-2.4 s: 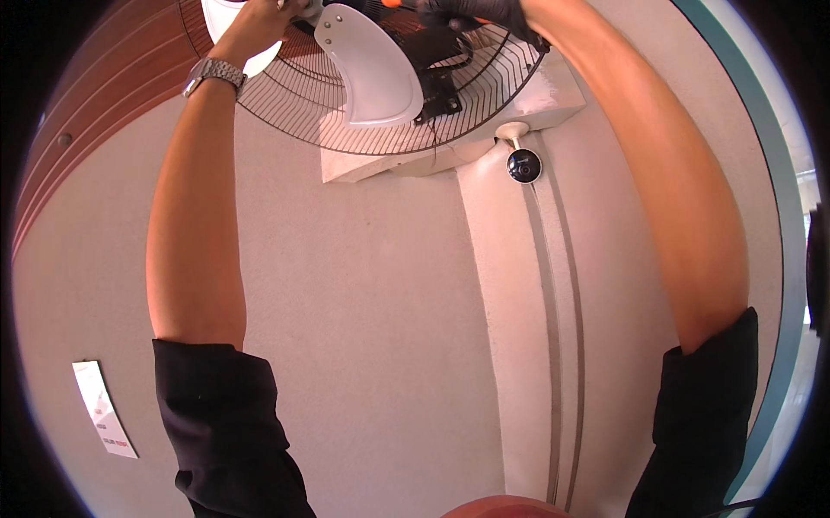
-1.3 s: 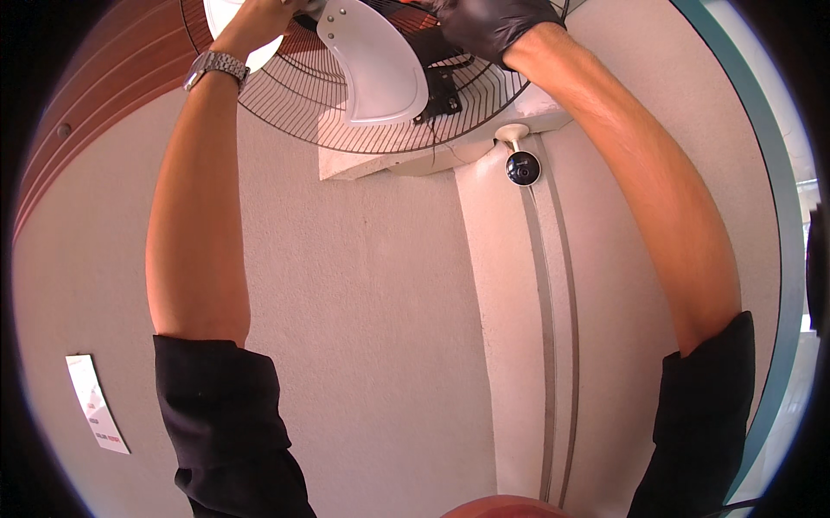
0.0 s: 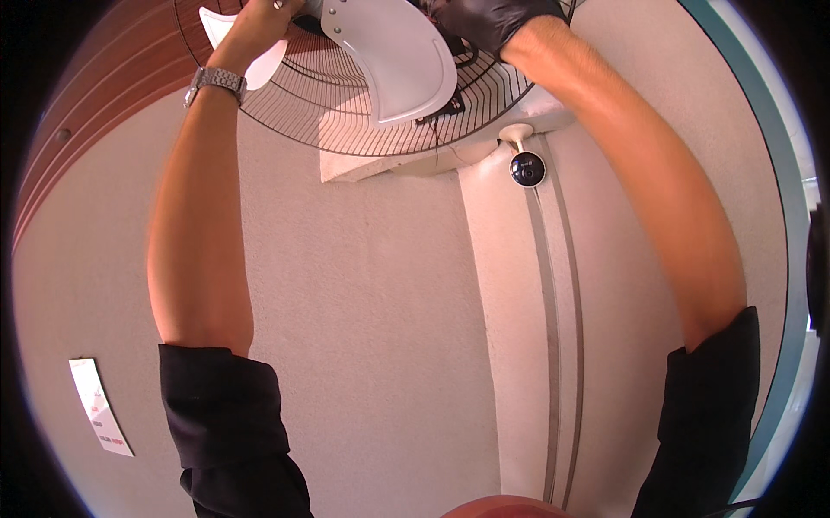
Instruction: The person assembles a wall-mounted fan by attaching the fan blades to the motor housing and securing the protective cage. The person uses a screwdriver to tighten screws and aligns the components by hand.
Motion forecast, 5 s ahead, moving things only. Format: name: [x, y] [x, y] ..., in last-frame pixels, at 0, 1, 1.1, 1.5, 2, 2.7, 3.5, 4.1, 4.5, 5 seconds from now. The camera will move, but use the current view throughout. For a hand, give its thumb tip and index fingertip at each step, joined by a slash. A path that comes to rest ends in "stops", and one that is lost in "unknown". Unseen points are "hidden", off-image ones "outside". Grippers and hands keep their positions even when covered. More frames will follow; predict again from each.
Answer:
orange-handled screwdriver: hidden outside outside outside outside outside outside [510, 77] hidden hidden
silver fan blade assembly: [315, 16] [304, 10] [303, 11] [304, 10] [302, 12] [305, 9] [307, 8] [284, 34] stops
left hand: outside [288, 6]/[285, 1] [289, 6]/[286, 0] [291, 3]/outside [292, 7]/[287, 4] outside outside [265, 44]/[242, 32] [590, 471]/[605, 463] unknown
right hand: outside outside outside outside outside outside/[422, 2] [404, 0]/[421, 10] [536, 117]/[557, 70] unknown

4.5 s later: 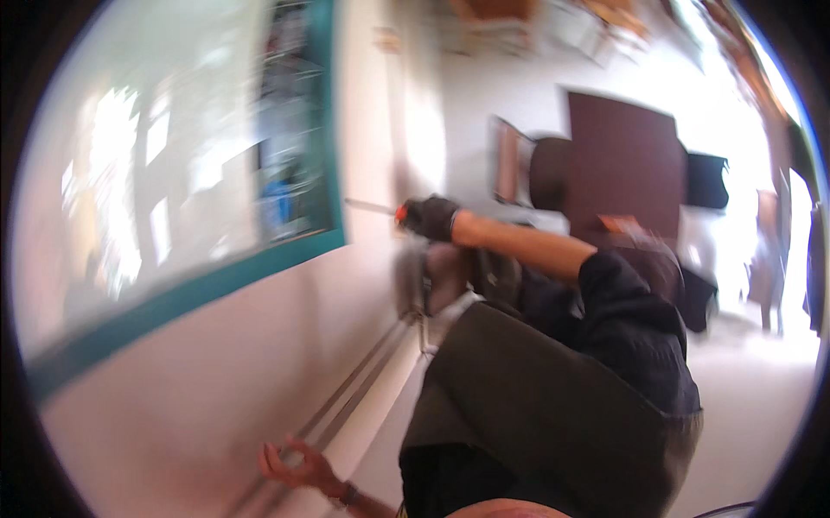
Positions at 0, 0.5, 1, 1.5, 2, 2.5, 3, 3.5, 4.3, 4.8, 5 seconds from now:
orange-handled screwdriver: [397, 212] [611, 298] [591, 305] [598, 291] [615, 304] [615, 304] [615, 304] [615, 304] hidden hidden hidden
black wire front fan guard: hidden [648, 301] [648, 301] [648, 301] [646, 305] [675, 316] [747, 337] [695, 72] outside hidden hidden
left hand: [285, 440]/[268, 441] [418, 250]/[413, 225] [457, 245]/[461, 224] [500, 260]/[508, 250] [517, 257]/[526, 248] [535, 255]/[546, 245] [559, 240]/[565, 225] [504, 55]/[536, 46] [345, 485]/[342, 483] unknown
right hand: [400, 222]/[408, 222] [595, 309]/[597, 308] [567, 319]/[567, 325] [573, 299]/[577, 299] [586, 299]/[590, 299] [647, 324]/[651, 321] [759, 411]/[762, 405] unknown

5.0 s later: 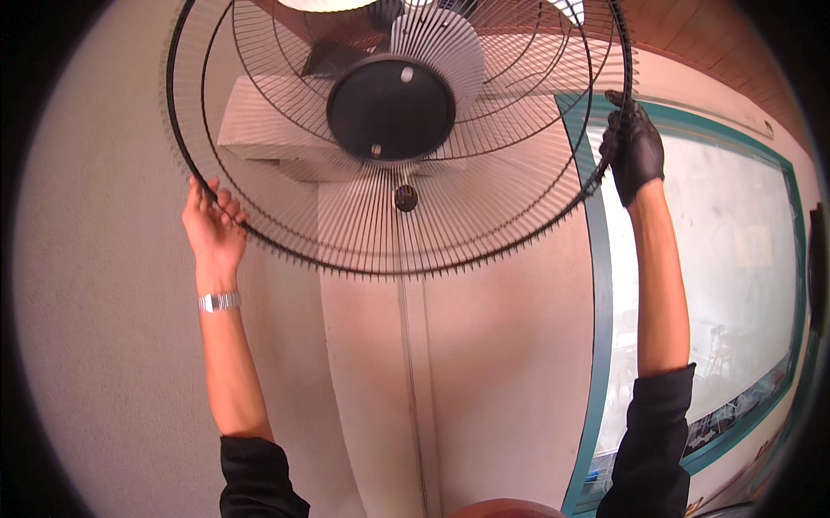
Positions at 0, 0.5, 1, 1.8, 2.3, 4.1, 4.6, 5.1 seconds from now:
black wire front fan guard: [392, 111] [425, 30] [418, 30] [396, 51] [395, 76] hidden hidden [423, 89]
left hand: [190, 179]/[215, 181] [215, 65]/[199, 76] [223, 55]/[211, 60] [202, 68]/[206, 72] [191, 61]/[204, 60] unknown
right hand: [622, 104]/[603, 92] [619, 72]/[604, 71] [604, 71]/[582, 63] [599, 66]/[592, 62] [616, 60]/[608, 49] unknown

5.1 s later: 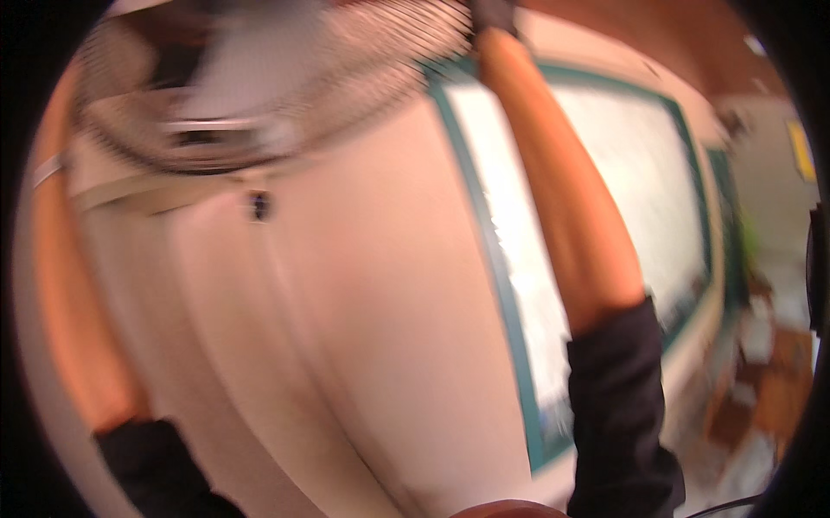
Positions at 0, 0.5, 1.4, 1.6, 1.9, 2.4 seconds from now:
black wire front fan guard: [253, 58] outside outside [240, 9] [251, 5] outside

